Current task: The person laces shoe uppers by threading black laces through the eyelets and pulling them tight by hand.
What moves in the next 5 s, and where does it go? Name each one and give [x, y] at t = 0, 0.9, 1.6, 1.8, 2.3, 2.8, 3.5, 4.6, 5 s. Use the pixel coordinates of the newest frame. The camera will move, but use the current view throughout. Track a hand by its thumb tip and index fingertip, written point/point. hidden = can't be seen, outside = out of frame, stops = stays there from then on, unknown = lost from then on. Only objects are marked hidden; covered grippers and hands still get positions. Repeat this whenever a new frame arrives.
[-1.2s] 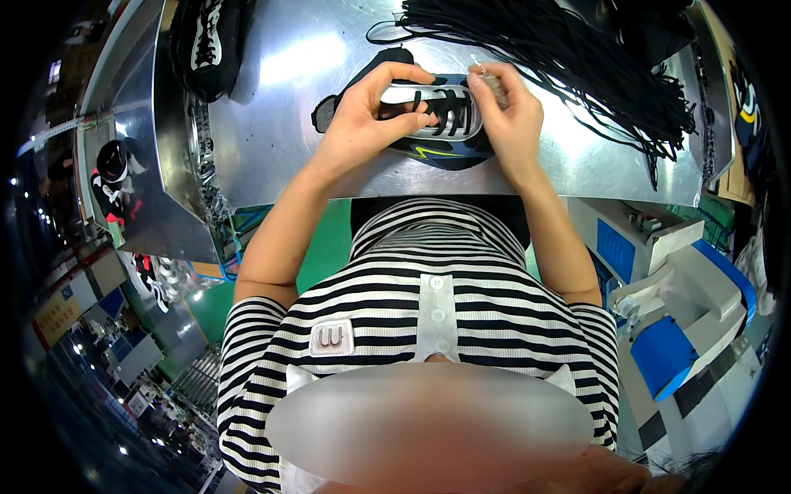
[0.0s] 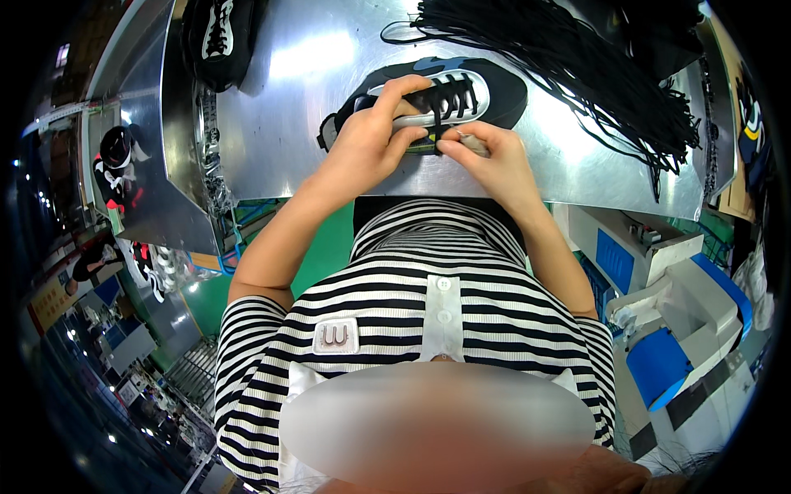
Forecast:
black shoe upper with blue and yellow markings: [429, 104] [416, 102] [422, 118] [423, 125] [411, 118] [404, 117] [237, 94] outside outside
black shoelace: [446, 101] [433, 95] [453, 113] [452, 123] [442, 124] [424, 118] [263, 126] [212, 11] hidden
small metal lacing tool: [472, 144] [472, 142] [497, 84] [488, 69] [481, 98] [473, 97] [419, 46] hidden hidden
left hand: [421, 136]/[420, 85] [425, 129]/[415, 107] [435, 153]/[439, 132] [436, 163]/[417, 147] [433, 113]/[421, 97] [422, 80]/[412, 91] [255, 72]/[251, 45] outside outside
right hand: [442, 146]/[448, 139] [448, 137]/[456, 132] [499, 99]/[500, 91] [480, 75]/[483, 66] [452, 98]/[457, 91] [450, 98]/[454, 90] [402, 52]/[408, 42] [393, 71]/[397, 61] [383, 74]/[396, 65]

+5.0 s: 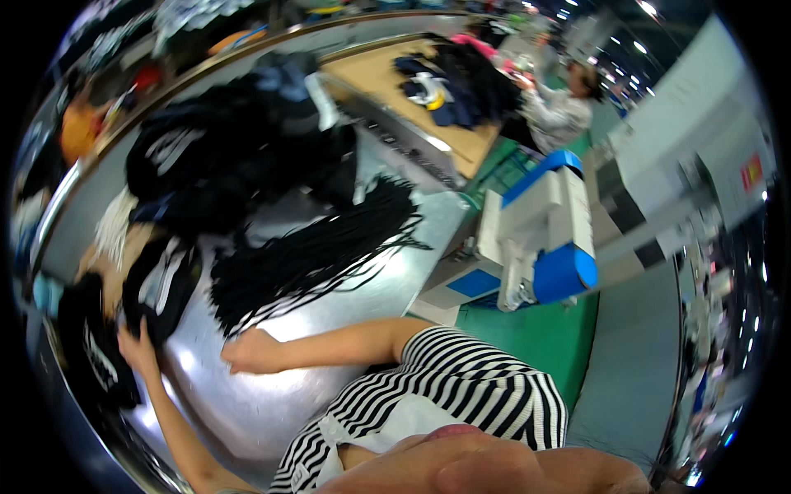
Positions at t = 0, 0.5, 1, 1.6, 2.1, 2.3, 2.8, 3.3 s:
black shoe upper with blue and yellow markings: [162, 287] [227, 406] [246, 398] [246, 398] [248, 396] [243, 396] [256, 389] [256, 379]
black shoelace: hidden hidden [289, 337] [324, 363] [313, 397] [310, 402] [305, 402] [312, 395]
small metal lacing tool: hidden hidden hidden [306, 297] [281, 353] [278, 357] [277, 356] [287, 358]
left hand: [142, 320]/[126, 321] [248, 390]/[224, 371] [295, 353]/[296, 346] [354, 411]/[347, 410] [231, 412]/[219, 409] [226, 413]/[219, 411] [241, 375]/[262, 368] [257, 375]/[263, 366]
right hand: [237, 370]/[238, 358] [224, 332]/[226, 328] [274, 319]/[270, 319] [295, 305]/[292, 307] [275, 366]/[275, 367] [268, 368]/[266, 368] [264, 366]/[264, 370] [277, 372]/[279, 374]

